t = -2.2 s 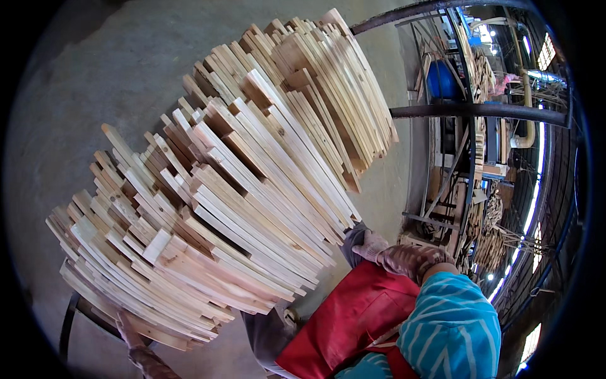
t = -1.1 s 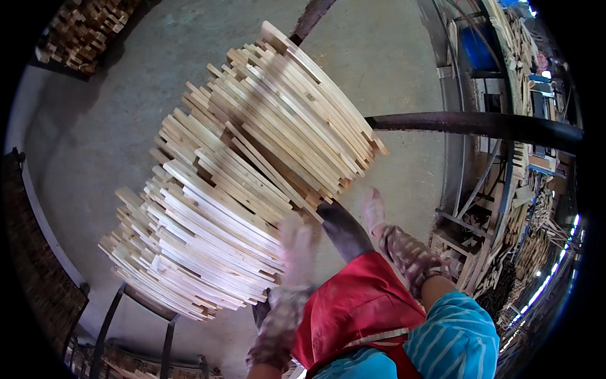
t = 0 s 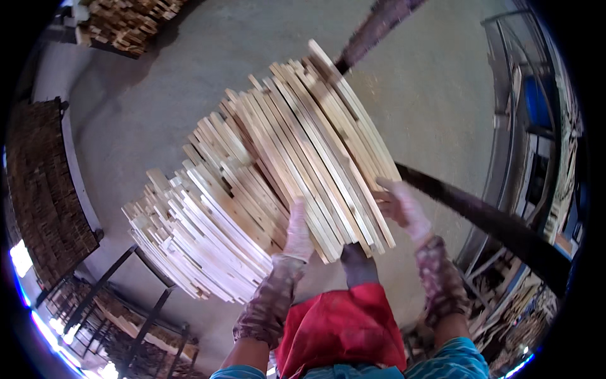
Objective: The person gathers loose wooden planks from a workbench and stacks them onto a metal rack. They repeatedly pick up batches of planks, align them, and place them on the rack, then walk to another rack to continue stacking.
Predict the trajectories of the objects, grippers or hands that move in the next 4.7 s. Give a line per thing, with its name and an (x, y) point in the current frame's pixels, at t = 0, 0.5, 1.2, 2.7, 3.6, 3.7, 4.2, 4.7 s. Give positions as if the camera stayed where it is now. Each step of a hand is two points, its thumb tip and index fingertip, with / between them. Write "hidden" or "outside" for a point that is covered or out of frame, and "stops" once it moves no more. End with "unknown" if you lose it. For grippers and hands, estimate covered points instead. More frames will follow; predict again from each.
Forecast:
bundle of long tan planks: (317, 166) (301, 197) (143, 289) (159, 263) stops
small stack of long wide boards: (352, 128) (352, 128) (352, 128) (352, 128) (347, 141) (342, 141) (314, 167) (273, 240)
left hand: (312, 210)/(311, 204) (310, 239)/(278, 214) (161, 313)/(152, 295) (183, 267)/(168, 250) (344, 122)/(305, 116) (339, 121)/(304, 114) (312, 162)/(285, 152) (250, 237)/(247, 210)
right hand: (392, 186)/(377, 185) (345, 249)/(356, 200) (170, 318)/(174, 305) (306, 259)/(308, 261) (376, 144)/(375, 144) (376, 143)/(375, 142) (374, 155)/(393, 136) (288, 269)/(294, 235)

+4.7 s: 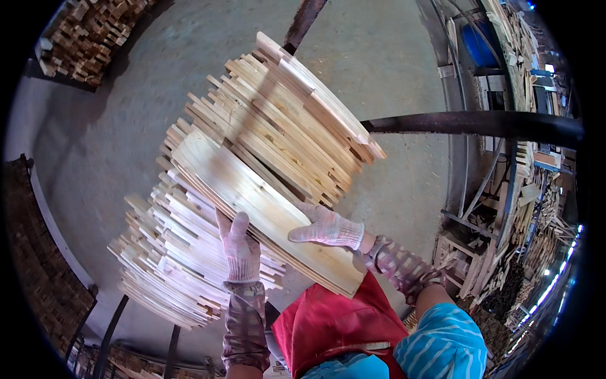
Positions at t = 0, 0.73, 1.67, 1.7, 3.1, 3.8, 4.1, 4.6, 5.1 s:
small stack of long wide boards: (265, 210) (157, 324) (148, 308) stops
large bundle of whitish planks: (194, 227) (194, 227) (194, 227) (194, 227) (194, 227) (220, 244) (220, 241) (215, 247) (212, 253)
left hand: (242, 213)/(231, 193) (174, 331)/(163, 323) (159, 311)/(153, 308) (159, 311)/(153, 308) (181, 297)/(169, 294) (207, 272)/(202, 270) (205, 269)/(203, 269) (208, 267)/(204, 268) (205, 282)/(195, 282)
right hand: (289, 237)/(284, 207) (210, 339)/(205, 323) (242, 329)/(247, 319) (240, 329)/(246, 319) (244, 323)/(246, 316) (244, 230)/(256, 207) (240, 233)/(249, 208) (242, 235)/(252, 207) (243, 242)/(247, 217)

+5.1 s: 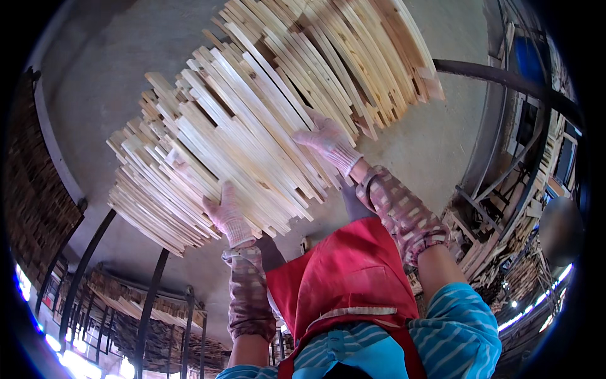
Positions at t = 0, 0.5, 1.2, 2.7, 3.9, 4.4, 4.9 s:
large bundle of whitish planks: (254, 140) (326, 99) (370, 50) (357, 60) (342, 64) (348, 68) (348, 68)
small stack of short yellowish boards: hidden hidden hidden (278, 126) (232, 123) stops
short pale wooden board: hidden hidden hidden (307, 116) (307, 116) (307, 116) (285, 105)
left hand: (227, 183)/(211, 184) (275, 151)/(246, 150) (363, 82)/(320, 73) (279, 130)/(266, 130) (294, 55)/(276, 41) (206, 103)/(188, 94) (253, 98)/(236, 83)
right hand: (295, 135)/(300, 111) (382, 100)/(380, 78) (414, 51)/(419, 53) (343, 58)/(352, 39) (335, 52)/(350, 33) (308, 86)/(317, 63) (292, 118)/(291, 104)

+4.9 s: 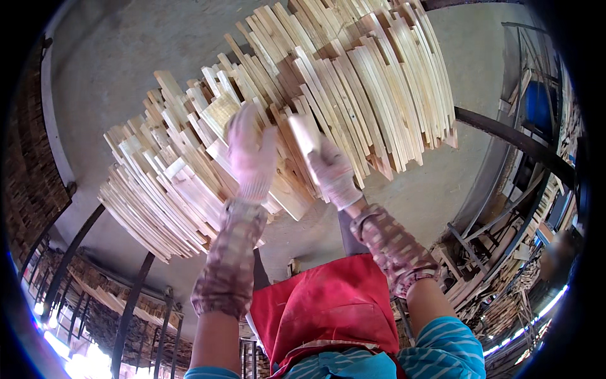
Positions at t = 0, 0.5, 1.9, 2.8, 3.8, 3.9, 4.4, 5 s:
small stack of short yellowish boards: (241, 147) (241, 147) (241, 147) (249, 155) (176, 211) (157, 233) (170, 212) (163, 214)
short pale wooden board: (309, 147) (324, 105) (312, 88) hidden hidden hidden hidden hidden
short pinkish plank: (199, 197) (199, 197) (199, 197) (199, 197) (199, 197) (199, 197) (208, 200) (203, 210)
flat whitish board: (195, 195) (195, 195) (195, 195) (195, 195) (195, 195) (195, 195) (204, 196) (198, 207)
left hand: (269, 126)/(253, 105) (310, 110)/(298, 89) (318, 73)/(299, 61) (278, 184)/(235, 182) (202, 233)/(178, 229) (177, 246)/(157, 245) (171, 215)/(163, 210) (163, 225)/(164, 225)
right hand: (308, 153)/(308, 136) (328, 113)/(327, 100) (308, 109)/(322, 78) (272, 111)/(281, 71) (256, 166)/(256, 131) (232, 210)/(231, 173) (219, 210)/(220, 182) (196, 242)/(182, 213)

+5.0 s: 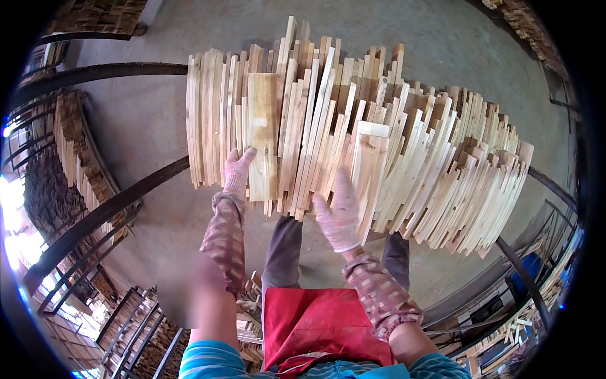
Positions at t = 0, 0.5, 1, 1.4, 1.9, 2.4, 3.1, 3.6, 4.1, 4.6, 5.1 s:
small stack of short yellowish boards: (260, 137) (253, 138) (247, 131) (246, 135) (228, 127) (239, 146) (268, 134) (270, 125) (362, 123) stops
short pinkish plank: (369, 182) (369, 182) (369, 182) (369, 182) (369, 182) (369, 182) (368, 171) (413, 182) (481, 212) (498, 229) (498, 216)
flat whitish board: (370, 176) (370, 176) (370, 176) (370, 176) (370, 176) (370, 176) (368, 166) (412, 178) (478, 214) (492, 235) (500, 223)
left hand: (254, 149)/(245, 147) (242, 155)/(243, 156) (244, 156)/(240, 159) (254, 159)/(245, 151) (225, 164)/(237, 160) (235, 175)/(239, 167) (270, 144)/(258, 134) (262, 128)/(240, 115) (413, 160)/(408, 123) (481, 181)/(494, 162) (486, 177)/(488, 165)
right hand: (314, 201)/(344, 169) (262, 182)/(275, 162) (252, 194)/(258, 170) (268, 214)/(269, 203) (243, 199)/(264, 165) (259, 197)/(263, 186) (343, 202)/(378, 182) (382, 216)/(417, 193) (463, 225)/(481, 220) (477, 243)/(492, 238) (483, 235)/(491, 226)

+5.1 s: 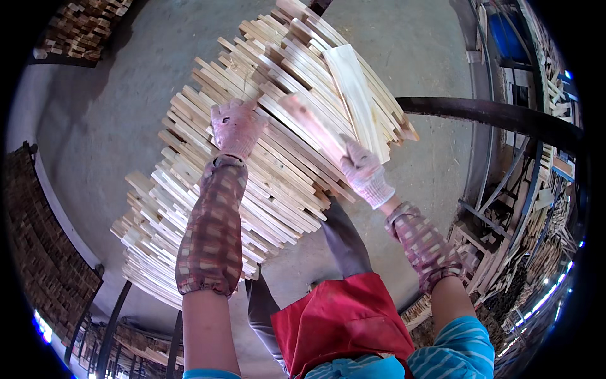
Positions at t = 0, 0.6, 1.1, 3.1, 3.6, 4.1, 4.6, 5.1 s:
short pinkish plank: (317, 131) (312, 145) (305, 143) (290, 113) hidden hidden hidden hidden
flat whitish board: (358, 102) (358, 102) (358, 102) (358, 102) (358, 92) (319, 106) (198, 318) (159, 273)
left hand: (263, 120)/(254, 107) (264, 106)/(256, 107) (265, 103)/(255, 108) (271, 110)/(257, 103) (321, 129)/(309, 99) (302, 147)/(289, 121) (193, 309)/(196, 304) (166, 274)/(170, 271)
right hand: (343, 158)/(343, 133) (342, 165)/(335, 137) (338, 168)/(326, 137) (273, 165)/(279, 120) (355, 128)/(383, 105) (324, 160)/(338, 135) (290, 269)/(293, 259) (335, 264)/(348, 247)

